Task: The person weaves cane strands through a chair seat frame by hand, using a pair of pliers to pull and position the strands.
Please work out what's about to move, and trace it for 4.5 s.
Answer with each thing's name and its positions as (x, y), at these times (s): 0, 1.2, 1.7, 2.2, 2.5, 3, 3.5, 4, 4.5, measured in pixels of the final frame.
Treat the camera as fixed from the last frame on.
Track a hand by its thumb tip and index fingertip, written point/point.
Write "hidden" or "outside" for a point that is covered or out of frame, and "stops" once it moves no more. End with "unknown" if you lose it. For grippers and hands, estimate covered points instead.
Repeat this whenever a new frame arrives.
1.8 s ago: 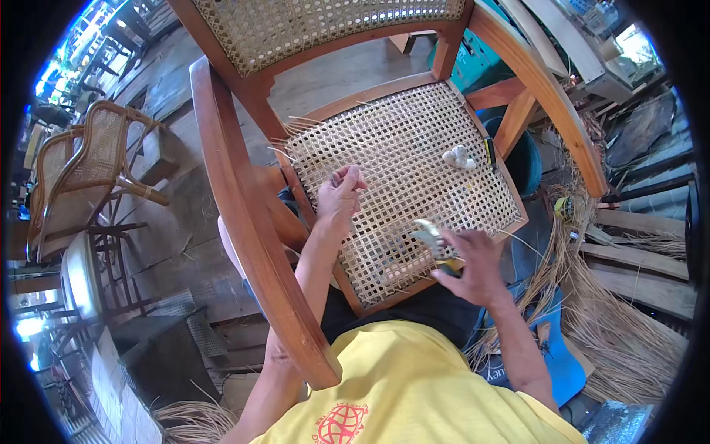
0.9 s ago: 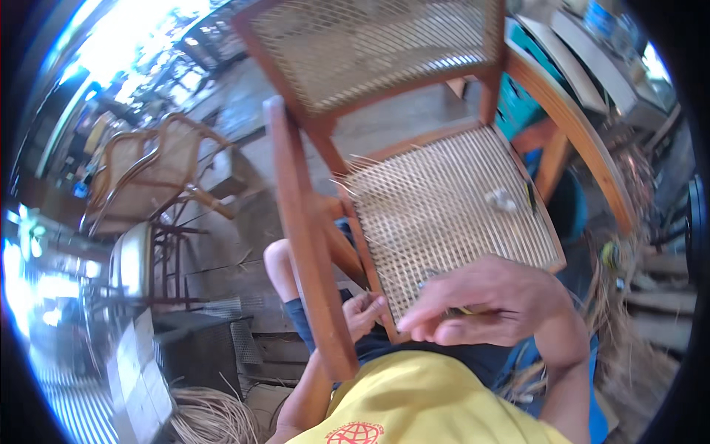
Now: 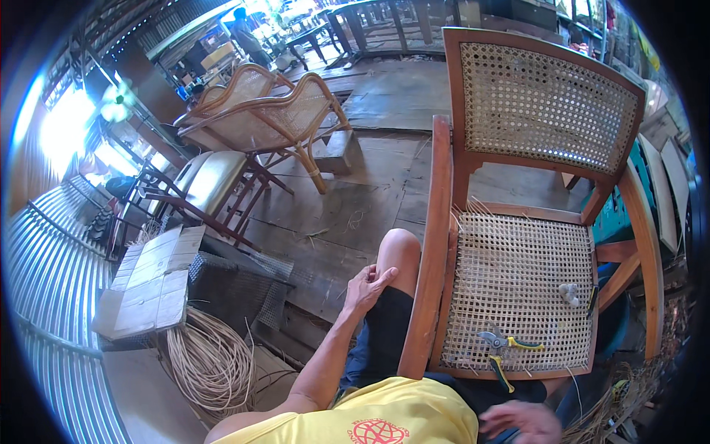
wooden armchair with cane seat: (524, 250) (524, 250) (524, 250) (513, 247) (540, 261) (516, 264) (519, 258) (521, 259) (514, 260)
small flat metal weaving tool: hidden hidden (353, 281) (390, 283) (421, 284) (417, 297) (413, 299) (407, 299) hidden
left hand: (393, 269)/(378, 265) (394, 271)/(382, 281) (376, 272)/(359, 274) (415, 291)/(457, 291) (432, 270)/(455, 285) (383, 221)/(424, 227) (384, 224)/(429, 234) (379, 221)/(426, 235) (441, 275)/(437, 284)

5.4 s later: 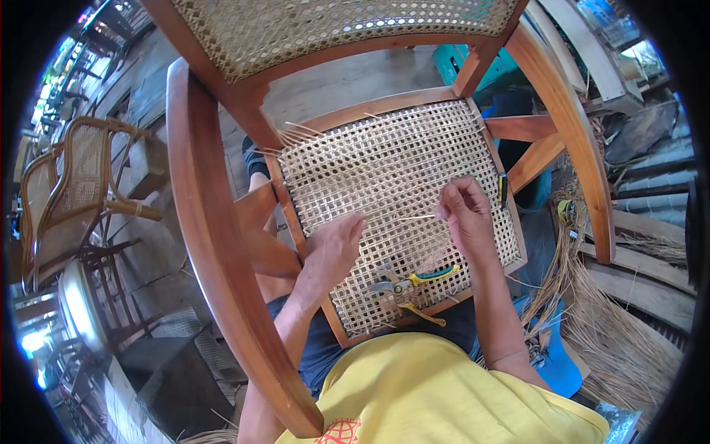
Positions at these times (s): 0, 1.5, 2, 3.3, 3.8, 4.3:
small flat metal weaving tool: hidden hidden hidden hidden (380, 220) (365, 215)
thin cane strand: (415, 218) (397, 219) (402, 221) (399, 213) (388, 215) (388, 217)
left hand: (364, 224)/(358, 215) (379, 214)/(372, 224) (374, 231)/(372, 229) (379, 222)/(369, 223) (379, 217)/(362, 222) (372, 219)/(360, 212)
right hand: (450, 191)/(446, 194) (415, 217)/(413, 217) (419, 216)/(418, 215) (411, 209)/(415, 209) (395, 211)/(404, 214) (392, 220)/(401, 217)

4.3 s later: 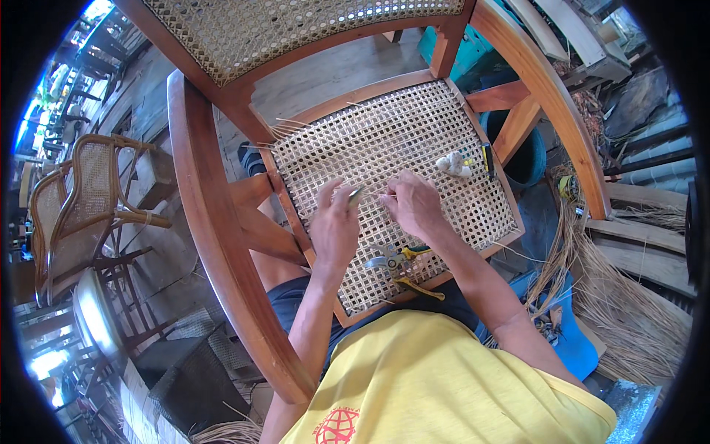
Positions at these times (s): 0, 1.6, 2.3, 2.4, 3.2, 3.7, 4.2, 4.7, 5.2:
small flat metal weaving tool: (354, 194) (358, 192) hidden hidden hidden (252, 116) (339, 182) hidden hidden
thin cane strand: (378, 196) (379, 187) (371, 189) (370, 190) (364, 190) (317, 165) (370, 189) (369, 186) (358, 187)
left hand: (360, 197)/(349, 192) (352, 190)/(344, 191) (361, 194)/(349, 197) (362, 193)/(348, 197) (307, 167)/(304, 168) (263, 115)/(257, 117) (338, 190)/(331, 191) (344, 192)/(340, 192) (350, 190)/(340, 198)
right hand: (383, 199)/(392, 196) (399, 187)/(396, 191) (380, 189)/(382, 191) (379, 190)/(380, 191) (379, 196)/(384, 196) (343, 179)/(341, 173) (387, 185)/(392, 189) (380, 179)/(387, 182) (364, 188)/(371, 190)

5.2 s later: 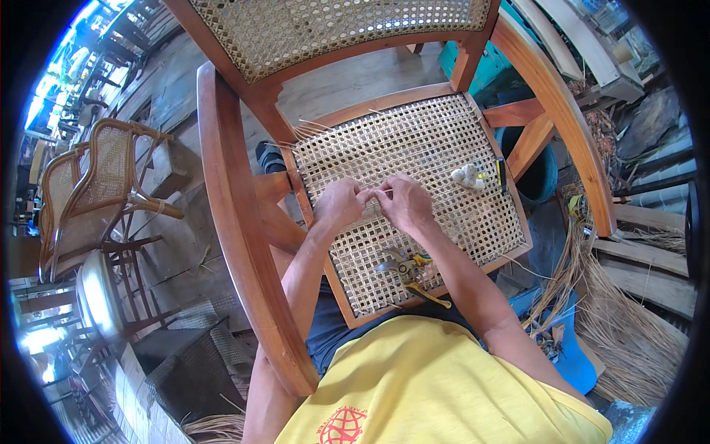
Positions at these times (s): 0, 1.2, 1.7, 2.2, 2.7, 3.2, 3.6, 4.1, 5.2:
thin cane strand: (374, 192) (368, 179) (374, 184) (365, 187) (357, 176) (352, 163) (359, 181) (357, 181) (347, 167)
left hand: (366, 195)/(356, 202) (348, 191)/(342, 191) (350, 193)/(343, 195) (359, 190)/(349, 195) (323, 140)/(311, 159) (327, 172)/(322, 176) (337, 188)/(334, 189) (348, 184)/(339, 188) (323, 172)/(322, 175)
right hand: (380, 194)/(387, 196) (386, 179)/(384, 184) (391, 182)/(392, 191) (373, 188)/(378, 190) (380, 192)/(381, 193) (366, 168)/(369, 174) (377, 180)/(378, 185) (367, 183)/(370, 187) (361, 161)/(358, 166)

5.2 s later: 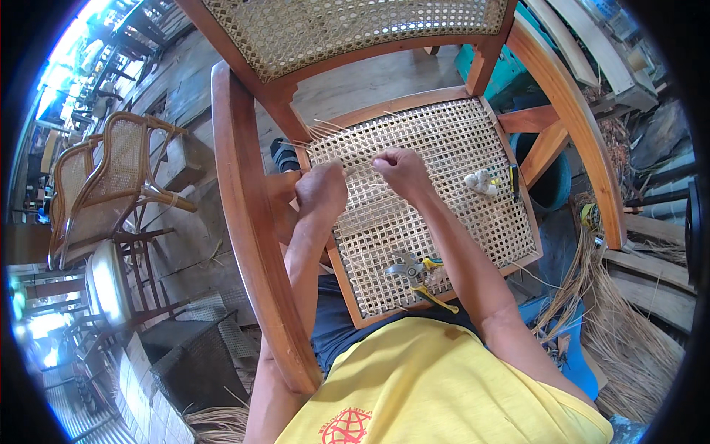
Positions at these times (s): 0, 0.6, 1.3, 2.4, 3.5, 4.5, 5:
small flat metal weaving tool: hidden hidden (296, 109) hidden hidden hidden (338, 168)
thin cane strand: (361, 168) (368, 181) (351, 170) (354, 174) (346, 171) (316, 158) (349, 170)
left hand: (337, 172)/(335, 176) (342, 184)/(341, 184) (306, 113)/(301, 119) (332, 177)/(331, 177) (378, 201)/(369, 204) (298, 154)/(295, 154) (334, 167)/(324, 170)
right hand: (375, 163)/(372, 168) (381, 178)/(380, 184) (365, 188)/(368, 186) (371, 172)/(371, 175) (360, 174)/(355, 172) (329, 154)/(333, 155) (358, 168)/(366, 171)

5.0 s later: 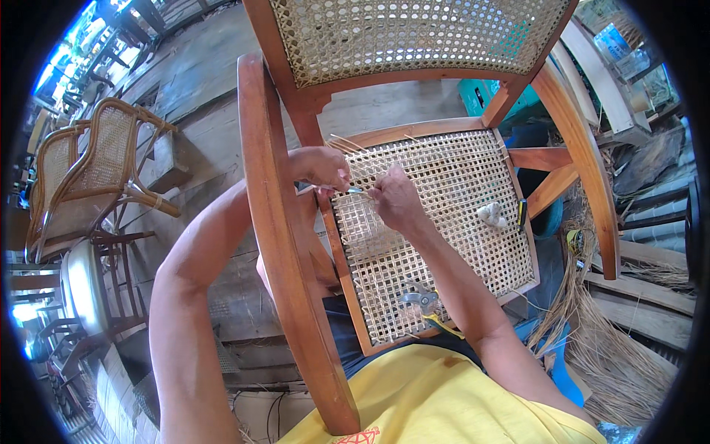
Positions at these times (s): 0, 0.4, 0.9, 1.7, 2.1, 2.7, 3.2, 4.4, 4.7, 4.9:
small flat metal weaving tool: (352, 190) (328, 193) (336, 196) hidden hidden (342, 194) hidden hidden hidden hidden
thin cane strand: (362, 192) (367, 193) (364, 194) (321, 166) (353, 188) (350, 189) (347, 192) (359, 181) (359, 182) (353, 181)
left hand: (348, 188)/(336, 190) (346, 200)/(328, 200) (356, 197)/(337, 202) (310, 166)/(295, 168) (334, 184)/(330, 179) (341, 192)/(329, 193) (326, 181)/(314, 172) (339, 159)/(333, 158) (344, 173)/(339, 169) (341, 178)/(335, 173)
right hand: (371, 191)/(379, 195) (380, 192)/(386, 198) (370, 194)/(376, 198) (341, 173)/(338, 175) (364, 189)/(371, 191) (360, 189)/(365, 190) (360, 197)/(359, 194) (368, 184)/(374, 189) (363, 182)/(371, 184) (359, 181)/(368, 181)

